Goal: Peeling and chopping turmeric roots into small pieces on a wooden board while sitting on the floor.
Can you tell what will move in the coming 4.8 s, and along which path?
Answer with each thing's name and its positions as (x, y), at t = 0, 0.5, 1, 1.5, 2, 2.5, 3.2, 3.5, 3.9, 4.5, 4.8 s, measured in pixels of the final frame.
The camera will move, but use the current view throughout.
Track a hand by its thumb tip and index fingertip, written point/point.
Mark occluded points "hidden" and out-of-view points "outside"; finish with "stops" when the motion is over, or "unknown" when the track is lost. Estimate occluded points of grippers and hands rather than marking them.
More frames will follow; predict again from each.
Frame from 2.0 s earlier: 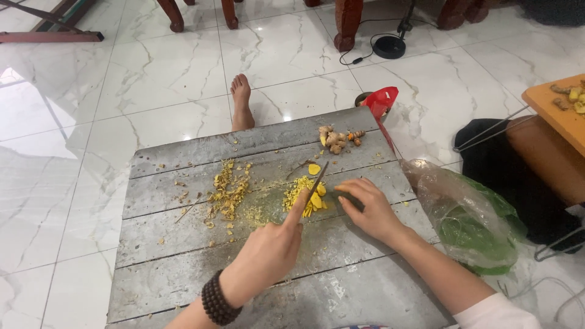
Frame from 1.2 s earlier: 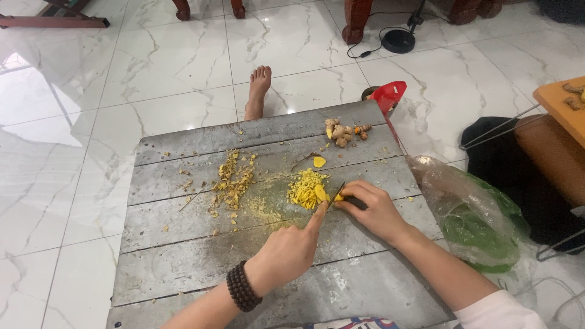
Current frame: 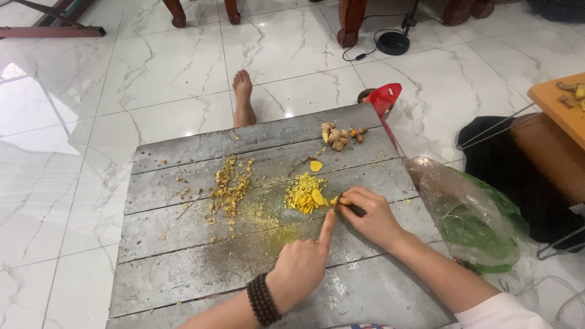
left hand: (315, 252)/(326, 208) (322, 245)/(327, 202) (316, 263)/(322, 218) (313, 260)/(321, 212) (322, 242)/(330, 200) (324, 240)/(330, 200) (310, 257)/(321, 214) (313, 256)/(324, 214) (304, 246)/(315, 207) (309, 253)/(321, 211) (310, 250)/(321, 210)
right hand: (341, 210)/(340, 204) (342, 209)/(339, 204) (341, 208)/(340, 204) (344, 204)/(344, 201) (342, 208)/(344, 203) (341, 207)/(342, 204) (342, 207)/(342, 202) (343, 209)/(343, 204) (344, 209)/(343, 202) (344, 198)/(343, 192) (346, 200)/(343, 195)

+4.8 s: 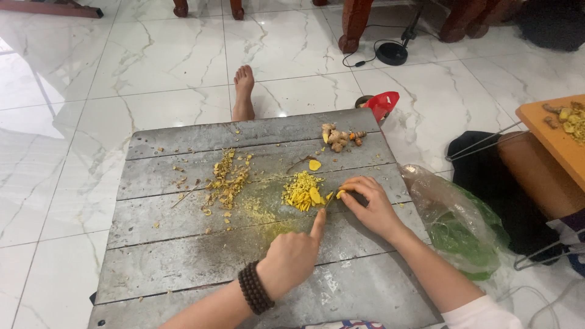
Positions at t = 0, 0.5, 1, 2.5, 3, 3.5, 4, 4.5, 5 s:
left hand: (306, 244)/(318, 206) (306, 240)/(316, 197) (302, 243)/(316, 204) (300, 246)/(315, 203) (301, 247)/(313, 206) (305, 248)/(318, 202) (309, 253)/(322, 205) (309, 255)/(320, 211) (315, 255)/(323, 209)
right hand: (343, 197)/(340, 192) (339, 207)/(337, 194) (338, 209)/(332, 197) (341, 202)/(337, 194) (335, 207)/(335, 193) stops

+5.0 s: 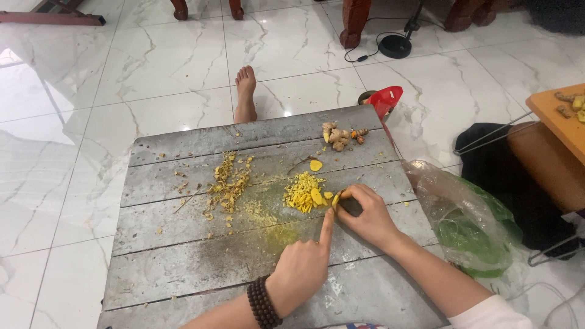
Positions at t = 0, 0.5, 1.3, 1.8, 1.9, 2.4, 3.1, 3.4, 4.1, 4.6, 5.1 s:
small knife with orange handle: (331, 209) (333, 206) (333, 210) (332, 213) (333, 205) (332, 205) (323, 196) (320, 197) (312, 208) (316, 208) (317, 207)
left hand: (318, 255)/(325, 209) (322, 246)/(328, 204) (319, 256)/(327, 211) (318, 258)/(325, 213) (321, 246)/(328, 201) (323, 243)/(327, 202) (310, 235)/(314, 192) (308, 236)/(309, 196) (287, 218)/(293, 215) (292, 216)/(296, 218) (296, 216)/(296, 217)
right hand: (338, 210)/(343, 201) (337, 208)/(343, 201) (337, 209)/(345, 203) (338, 209)/(344, 202) (335, 209)/(344, 203) (335, 209)/(340, 208) (336, 207)/(331, 198) (340, 205)/(337, 196) (341, 204)/(337, 199) stops

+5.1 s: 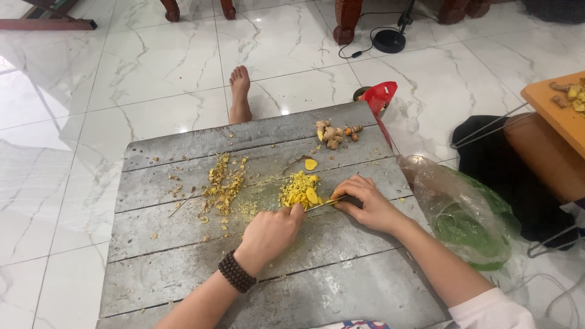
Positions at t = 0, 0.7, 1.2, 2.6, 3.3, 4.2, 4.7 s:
small knife with orange handle: (311, 208) (317, 206) (315, 206) (317, 205) (315, 208) (322, 212) (327, 211)
left hand: (290, 218)/(290, 219) (297, 211)/(299, 211) (292, 214)/(297, 211) (301, 217)/(305, 217) (299, 218)/(302, 219) (306, 217)/(309, 214) (317, 210)/(316, 210)
right hand: (335, 206)/(332, 203) (333, 205)/(333, 201) (333, 202)/(332, 198) (333, 199)/(331, 198) (335, 200)/(331, 201) (342, 170)/(342, 158) (338, 165)/(339, 155)

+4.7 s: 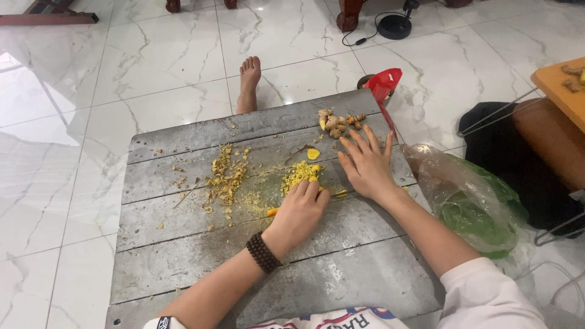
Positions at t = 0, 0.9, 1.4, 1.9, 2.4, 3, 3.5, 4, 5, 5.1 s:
small knife with orange handle: (329, 196) (332, 196) (330, 197) (326, 191) (320, 181) (311, 194) (313, 222) (324, 210) (331, 198) (331, 199)
peeled yellow turmeric piece: (340, 193) (340, 193) (339, 191) (338, 191) (337, 190) (331, 193) (330, 188) (320, 197) (335, 180) (332, 185)
left hand: (320, 196)/(318, 196) (321, 197)/(322, 197) (321, 198)/(319, 201) (316, 191)/(314, 194) (305, 192)/(302, 187) (293, 201)/(287, 201) (298, 216)/(295, 218) (311, 213)/(307, 189) (306, 200)/(322, 183) (309, 201)/(321, 182)
right hand: (340, 152)/(342, 141) (336, 156)/(338, 143) (342, 188)/(343, 187) (344, 192)/(347, 191) (345, 191)/(339, 186) (338, 184)/(332, 178) (339, 189)/(336, 183) (329, 198)/(324, 191) (342, 180)/(333, 167) (339, 186)/(330, 174)

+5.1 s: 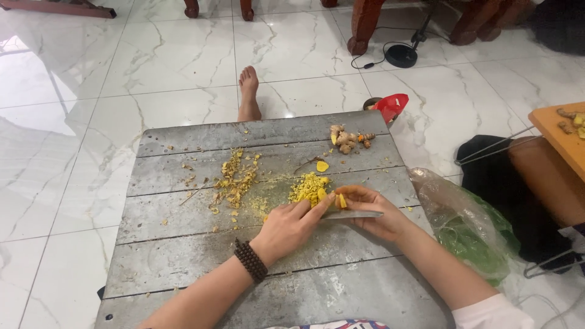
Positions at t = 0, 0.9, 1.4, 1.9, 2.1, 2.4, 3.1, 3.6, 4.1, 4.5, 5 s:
small knife with orange handle: (340, 214) (334, 210) (333, 213) (315, 211) (316, 208) (319, 208) (321, 209) (323, 210) (329, 208) (317, 209) (321, 209)
left hand: (317, 214)/(332, 196) (318, 217)/(322, 191) (316, 217)/(313, 213) (294, 210)/(291, 211) (294, 209)/(294, 210) (294, 213)/(295, 212) (296, 213)/(297, 211) (294, 213)/(300, 209) (302, 209)/(308, 208) (286, 211)/(292, 209) (292, 210)/(299, 209)
right hand: (347, 202)/(339, 190) (342, 211)/(337, 199) (340, 216)/(337, 206) (339, 214)/(339, 205) (339, 213)/(338, 206) (339, 214)/(339, 206) (339, 214)/(341, 208) stops

